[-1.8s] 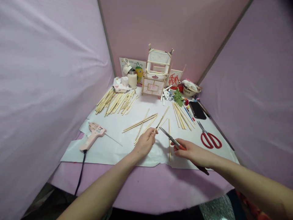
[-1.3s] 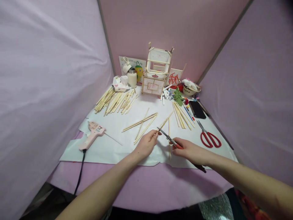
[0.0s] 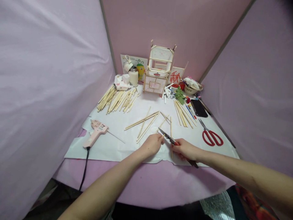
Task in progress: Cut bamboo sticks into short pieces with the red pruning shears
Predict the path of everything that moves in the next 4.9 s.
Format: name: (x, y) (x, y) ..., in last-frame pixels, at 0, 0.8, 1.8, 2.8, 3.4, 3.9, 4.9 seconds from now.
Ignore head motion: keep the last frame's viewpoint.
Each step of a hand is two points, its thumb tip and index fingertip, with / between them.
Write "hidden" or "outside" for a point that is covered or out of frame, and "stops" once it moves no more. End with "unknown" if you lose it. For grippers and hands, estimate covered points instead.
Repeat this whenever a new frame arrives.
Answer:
red pruning shears: (174, 142) (193, 141) (195, 141) (194, 142) (194, 142) (194, 142) (198, 131)
bamboo stick: (159, 130) (162, 127) (153, 132) stops
bamboo stick: (171, 134) (171, 134) (178, 138) (173, 124) (173, 125) (172, 126) (175, 125)
left hand: (162, 137)/(163, 144) (164, 132)/(165, 134) (173, 143)/(172, 142) (174, 132)/(176, 132) (172, 130)/(174, 137) (170, 131)/(173, 138) (180, 134)/(177, 131)
right hand: (174, 151)/(176, 150) (194, 148)/(196, 148) (196, 147)/(200, 146) (195, 146)/(199, 146) (195, 147)/(199, 146) (196, 147)/(199, 146) (191, 137)/(188, 129)

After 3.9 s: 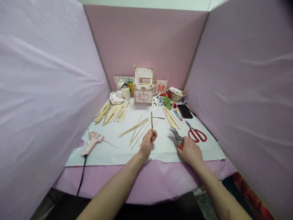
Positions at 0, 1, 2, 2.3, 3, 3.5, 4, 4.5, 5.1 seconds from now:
red pruning shears: (179, 140) (174, 128) (161, 134) (172, 132) (169, 120) (171, 118) (164, 121) (166, 121) (171, 122)
bamboo stick: (152, 126) (154, 125) (157, 124) (153, 122) (155, 124) (157, 124) (153, 125) stops
left hand: (152, 131)/(156, 137) (159, 132)/(159, 131) (168, 141)/(164, 132) (154, 129)/(157, 129) (153, 130)/(159, 130) (157, 132)/(159, 132) (156, 134)/(156, 129) (157, 133)/(159, 130) (154, 133)/(157, 133)
right hand: (181, 144)/(183, 143) (169, 133)/(167, 128) (161, 148)/(160, 135) (166, 139)/(167, 133) (164, 132)/(162, 123) (163, 134)/(160, 121) (158, 136)/(154, 122) (160, 136)/(156, 122) (164, 137)/(161, 124)

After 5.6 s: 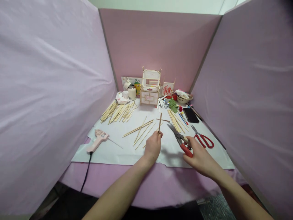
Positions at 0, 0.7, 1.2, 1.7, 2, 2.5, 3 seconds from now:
red pruning shears: (181, 140) (173, 144) (170, 143) (170, 142) (171, 142) (174, 142) (177, 147)
bamboo stick: (160, 126) (161, 126) (161, 126) (162, 126) (163, 126) (166, 128) (166, 131)
right hand: (187, 153)/(183, 141) (180, 155)/(181, 144) (177, 153)/(179, 145) (177, 153)/(179, 145) (180, 154)/(179, 147) (182, 155)/(183, 149) (182, 159)/(182, 155)

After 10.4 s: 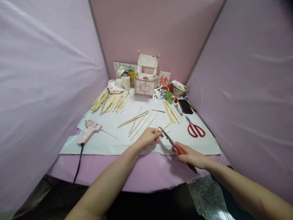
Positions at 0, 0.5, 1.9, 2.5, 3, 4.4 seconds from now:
red pruning shears: (174, 145) (174, 144) (176, 145) (177, 132) (177, 120) (178, 122)
bamboo stick: (163, 130) (163, 130) (164, 131) (145, 119) (151, 122) (150, 123)
left hand: (162, 133)/(163, 137) (162, 134)/(161, 138) (164, 132)/(164, 138) (146, 120)/(148, 123) (153, 125)/(151, 130) (154, 120)/(155, 124)
right hand: (179, 159)/(178, 154) (179, 157)/(177, 153) (180, 159)/(179, 154) (178, 140)/(176, 134) (174, 124)/(181, 119) (178, 117)/(177, 124)

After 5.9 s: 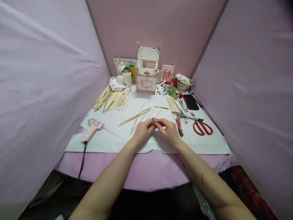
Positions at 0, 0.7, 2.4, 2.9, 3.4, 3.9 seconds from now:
white tissue paper: hidden hidden (104, 131) (104, 131) (103, 133) (86, 103)
left hand: (156, 126)/(159, 123) (158, 129)/(160, 130) (159, 129)/(161, 131) unknown
right hand: (158, 124)/(155, 123) (158, 120)/(155, 119) (166, 117)/(169, 106) (113, 131)/(88, 113) (104, 128)/(93, 126) (87, 91)/(87, 92)

